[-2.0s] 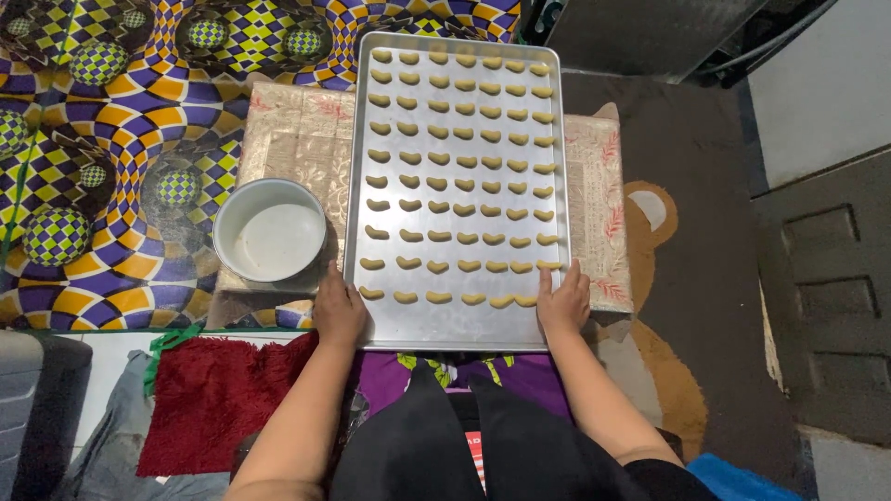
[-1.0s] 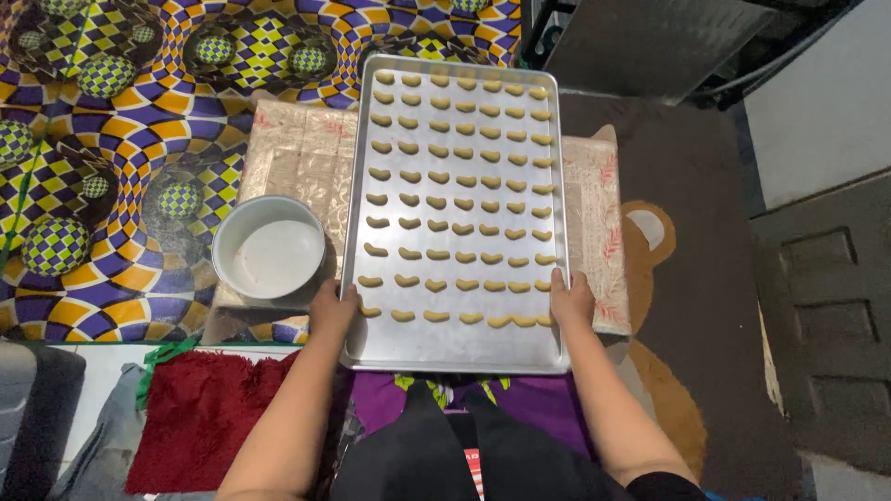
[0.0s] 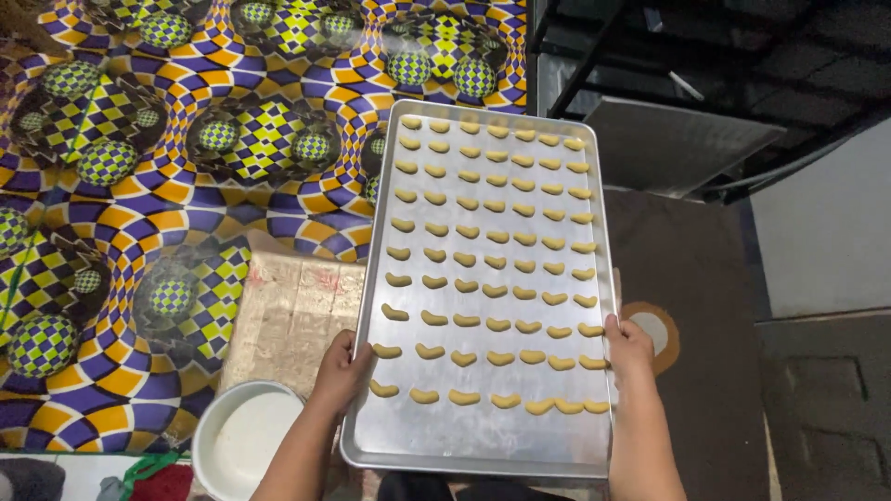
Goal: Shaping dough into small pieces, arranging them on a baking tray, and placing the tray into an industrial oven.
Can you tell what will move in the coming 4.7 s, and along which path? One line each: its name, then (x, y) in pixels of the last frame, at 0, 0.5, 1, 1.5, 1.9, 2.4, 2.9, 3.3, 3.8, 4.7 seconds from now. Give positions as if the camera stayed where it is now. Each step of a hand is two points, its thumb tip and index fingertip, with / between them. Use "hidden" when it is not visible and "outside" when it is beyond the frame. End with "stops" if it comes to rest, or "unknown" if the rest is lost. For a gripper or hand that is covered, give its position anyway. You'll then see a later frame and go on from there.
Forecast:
metal baking tray with crescent dough pieces: (486, 273) (532, 202) (548, 190) (407, 175) (431, 197) (383, 175) (229, 159) (255, 122) (313, 217) (410, 355)
left hand: (370, 345)/(368, 349) (349, 324)/(346, 335) (312, 337)/(302, 354) (59, 305)/(53, 318) (129, 339)/(110, 347) (60, 288)/(48, 294) outside outside (92, 255)/(95, 255) (299, 403)/(296, 401)
right hand: (611, 315)/(606, 338) (701, 274)/(689, 294) (754, 274)/(740, 301) (649, 308)/(638, 335) (675, 316)/(664, 342) (625, 328)/(617, 351) (457, 370)/(457, 392) (457, 354)/(433, 412) (462, 380)/(451, 405) (506, 413)/(505, 426)

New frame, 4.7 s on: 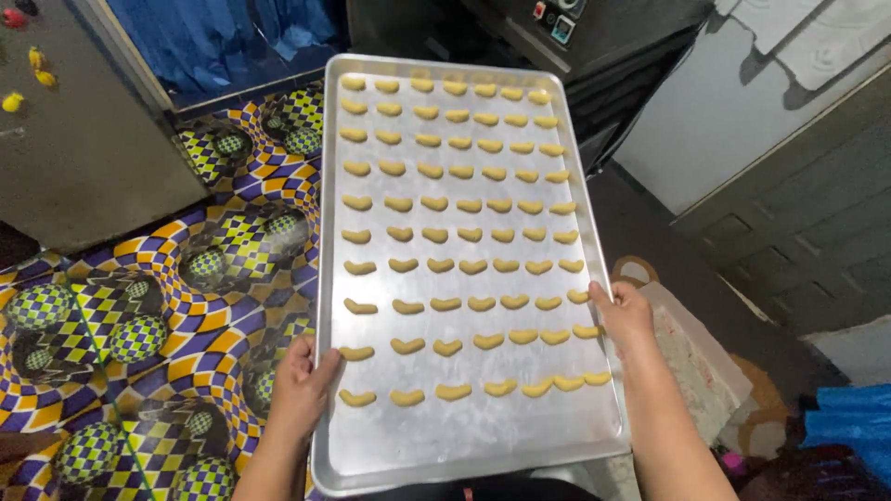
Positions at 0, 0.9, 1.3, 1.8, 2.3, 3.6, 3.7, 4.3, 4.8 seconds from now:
metal baking tray with crescent dough pieces: (459, 250) (463, 249) (480, 229) (521, 226) (543, 225) (611, 212) (625, 199) (626, 178) (628, 167)
left hand: (336, 351)/(331, 352) (357, 313)/(350, 320) (375, 277)/(370, 285) (403, 239)/(396, 244) (424, 202)/(408, 209) (507, 265)/(509, 262) (518, 255)/(521, 250) (545, 191)/(546, 198) (538, 231)/(548, 212)
right hand: (592, 283)/(596, 299) (591, 228)/(602, 247) (610, 232)/(618, 250) (645, 254)/(664, 268) (630, 296)/(666, 272) (631, 345)/(626, 338) (635, 327)/(631, 318) (662, 265)/(659, 270) (639, 279)/(652, 251)

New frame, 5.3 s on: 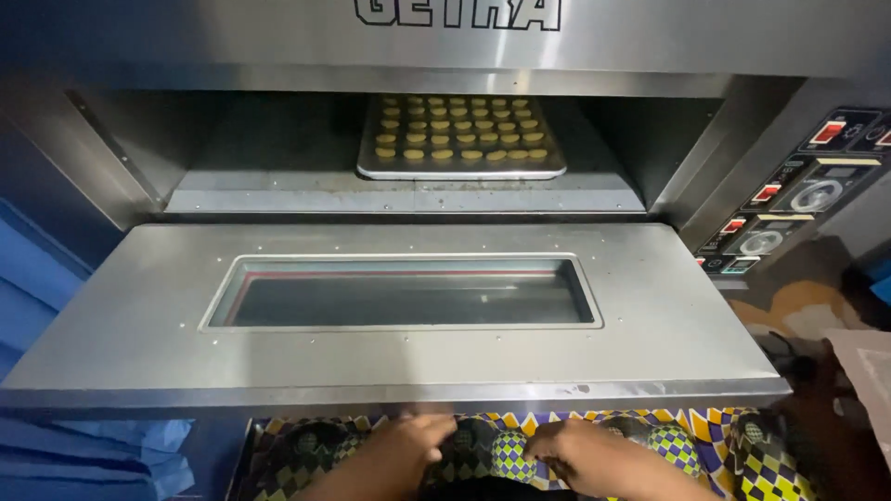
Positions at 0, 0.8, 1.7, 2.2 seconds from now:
steel oven door with window and black handle: (401, 299) (376, 276) (389, 193) (378, 180)
left hand: (430, 463)/(452, 431) (413, 386)/(396, 384) (396, 193)/(389, 169) (388, 161)/(383, 135)
right hand: (552, 455)/(527, 461) (519, 384)/(522, 369) (517, 186)/(519, 182) (512, 133)/(526, 133)

